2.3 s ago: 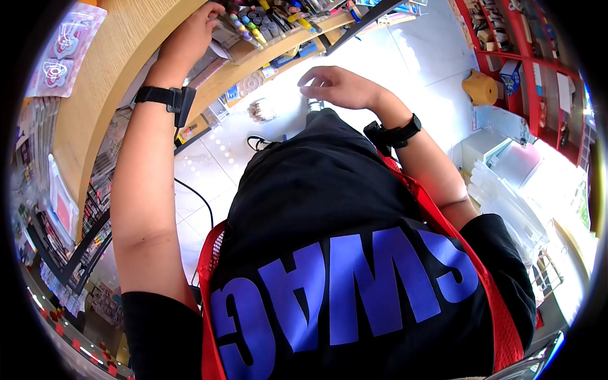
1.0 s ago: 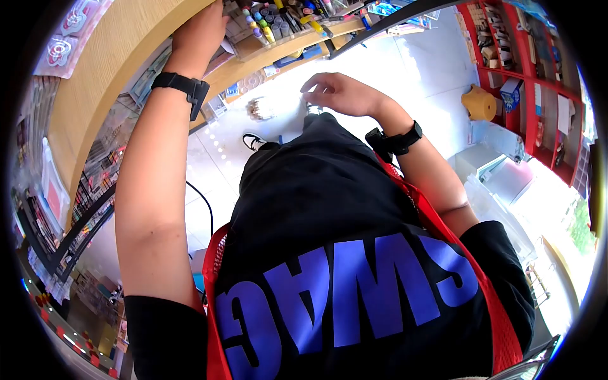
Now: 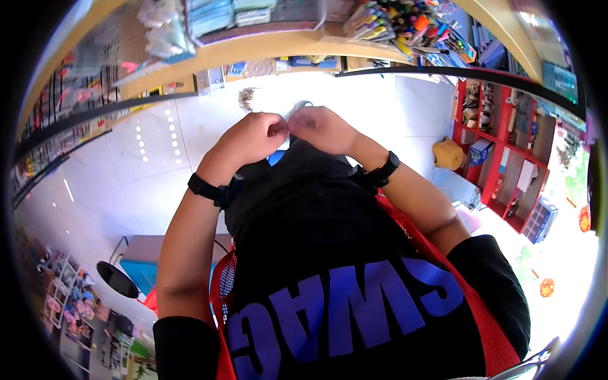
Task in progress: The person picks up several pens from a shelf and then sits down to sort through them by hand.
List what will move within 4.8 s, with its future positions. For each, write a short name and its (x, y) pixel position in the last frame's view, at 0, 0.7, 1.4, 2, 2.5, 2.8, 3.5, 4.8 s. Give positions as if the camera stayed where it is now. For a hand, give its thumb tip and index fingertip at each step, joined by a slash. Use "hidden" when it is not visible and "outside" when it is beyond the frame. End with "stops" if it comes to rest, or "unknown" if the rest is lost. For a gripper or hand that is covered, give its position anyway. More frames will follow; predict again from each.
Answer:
left hand: (285, 133)/(282, 131) (250, 140)/(250, 145) (250, 121)/(252, 126) (228, 130)/(229, 131) (222, 128)/(219, 128) (216, 110)/(213, 107) (212, 118)/(208, 119) (213, 114)/(210, 112)
right hand: (295, 126)/(294, 127) (250, 145)/(251, 139) (244, 110)/(243, 113) (239, 103)/(240, 107) (242, 88)/(242, 92) (245, 95)/(247, 93) (255, 104)/(255, 88) (256, 104)/(258, 90)

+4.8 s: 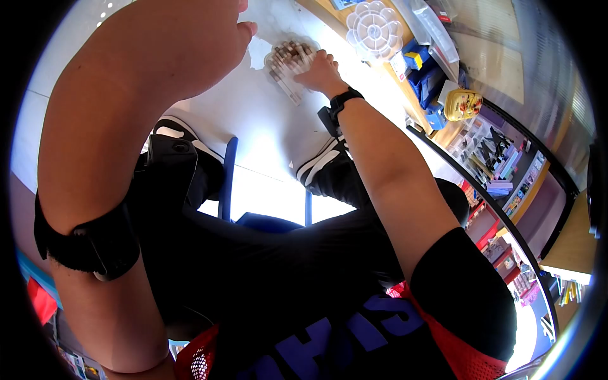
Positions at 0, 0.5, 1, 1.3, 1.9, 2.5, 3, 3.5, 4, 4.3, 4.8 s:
bunch of white pens: (299, 60) (302, 58) (305, 56) (311, 61) outside (497, 149) (526, 316) (515, 279) (526, 242) (512, 240) (514, 246)
left hand: (241, 20)/(228, 5) (248, 20)/(233, 3) (252, 20)/(235, 6) (263, 20)/(240, 8) (395, 59)/(336, 31) (491, 216)/(513, 173) (549, 307)/(562, 295) (526, 285)/(543, 275) (529, 252)/(527, 240) (513, 236)/(506, 231) (516, 259)/(515, 241)
right hand: (296, 77)/(319, 57) (299, 74)/(315, 60) (307, 69)/(317, 63) (315, 71)/(319, 64) (324, 33)/(327, 12) (423, 230)/(480, 129) (525, 262)/(538, 242) (533, 245)/(542, 243) (525, 225)/(532, 220) (529, 239)/(522, 229) (529, 265)/(521, 252)

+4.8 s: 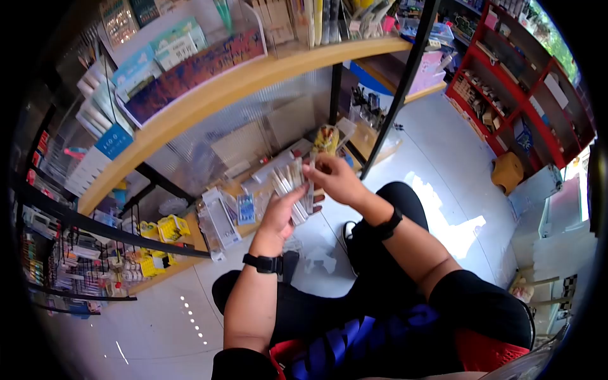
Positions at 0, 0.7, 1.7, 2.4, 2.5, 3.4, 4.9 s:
white pen: (311, 182) (309, 173) outside (266, 19) (266, 19) (274, 32) (274, 32)
left hand: (304, 182)/(309, 173) (296, 181)/(297, 168) (295, 183)/(294, 172) (299, 185)/(298, 175) (299, 185)/(298, 175) (296, 183)/(299, 172) (285, 180)/(294, 172)
right hand: (304, 166)/(308, 170) (306, 153)/(314, 152) outside outside outside (204, 9)/outside (288, 14)/(278, 8)

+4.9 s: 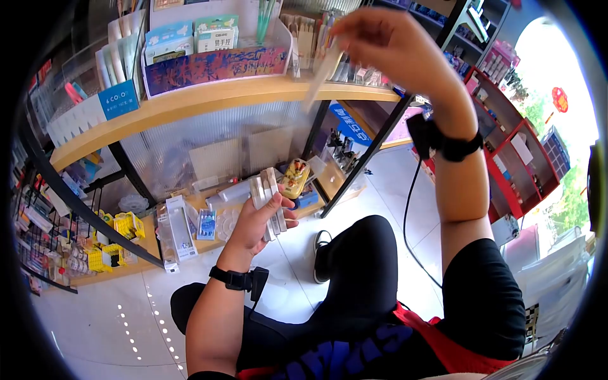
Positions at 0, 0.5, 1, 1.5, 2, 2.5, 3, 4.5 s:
white pen: (323, 74) (304, 43) (302, 46) (299, 54) (301, 53) (307, 51) (308, 52) (306, 57)
right hand: (344, 47)/(334, 39) (308, 12)/(301, 10) (307, 19)/(295, 16) (290, 22)/(295, 16) (297, 17)/(296, 12) (304, 16)/(301, 15) (299, 19)/(299, 17) (298, 20)/(302, 15)

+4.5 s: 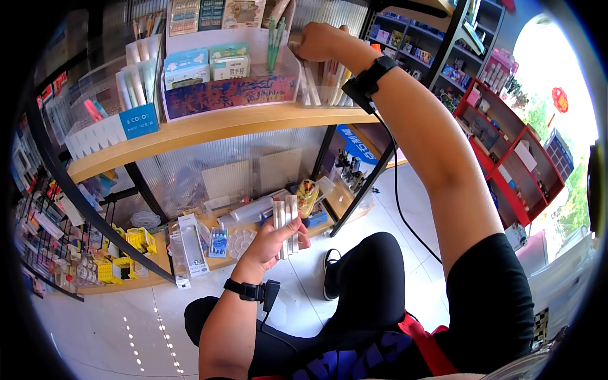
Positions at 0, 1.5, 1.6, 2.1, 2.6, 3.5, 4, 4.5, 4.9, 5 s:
bunch of white pens: hidden (286, 225) (286, 225) (287, 226) (287, 227) (288, 229) (288, 230) (281, 224) (275, 220) (274, 219)
right hand: (304, 48)/(308, 43) (298, 53)/(311, 60) (297, 52)/(310, 59) (302, 54)/(316, 58) (291, 48)/(307, 50) (299, 51)/(316, 57) (298, 49)/(314, 56) (319, 58)/(325, 65) (277, 211)/(274, 212) (277, 209)/(273, 216)

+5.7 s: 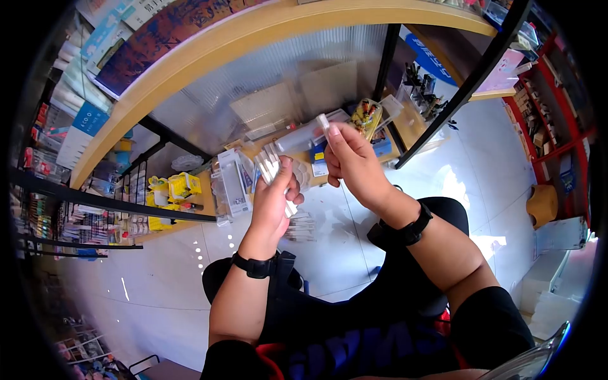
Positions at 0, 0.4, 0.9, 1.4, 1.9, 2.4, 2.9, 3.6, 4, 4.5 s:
bunch of white pens: (275, 177) (285, 185) (288, 180) (301, 198) (305, 188) (302, 192) stops
white pen: hidden hidden hidden hidden (234, 161) outside outside outside stops
left hand: (287, 157)/(291, 163) (272, 166)/(292, 182) (291, 175)/(300, 155) (286, 175)/(290, 170) (182, 148)/(173, 123) unknown
right hand: (329, 130)/(319, 136) (293, 207)/(295, 175) (298, 216)/(297, 180) (320, 214)/(306, 181) (325, 204)/(316, 174) (320, 207)/(306, 180) stops

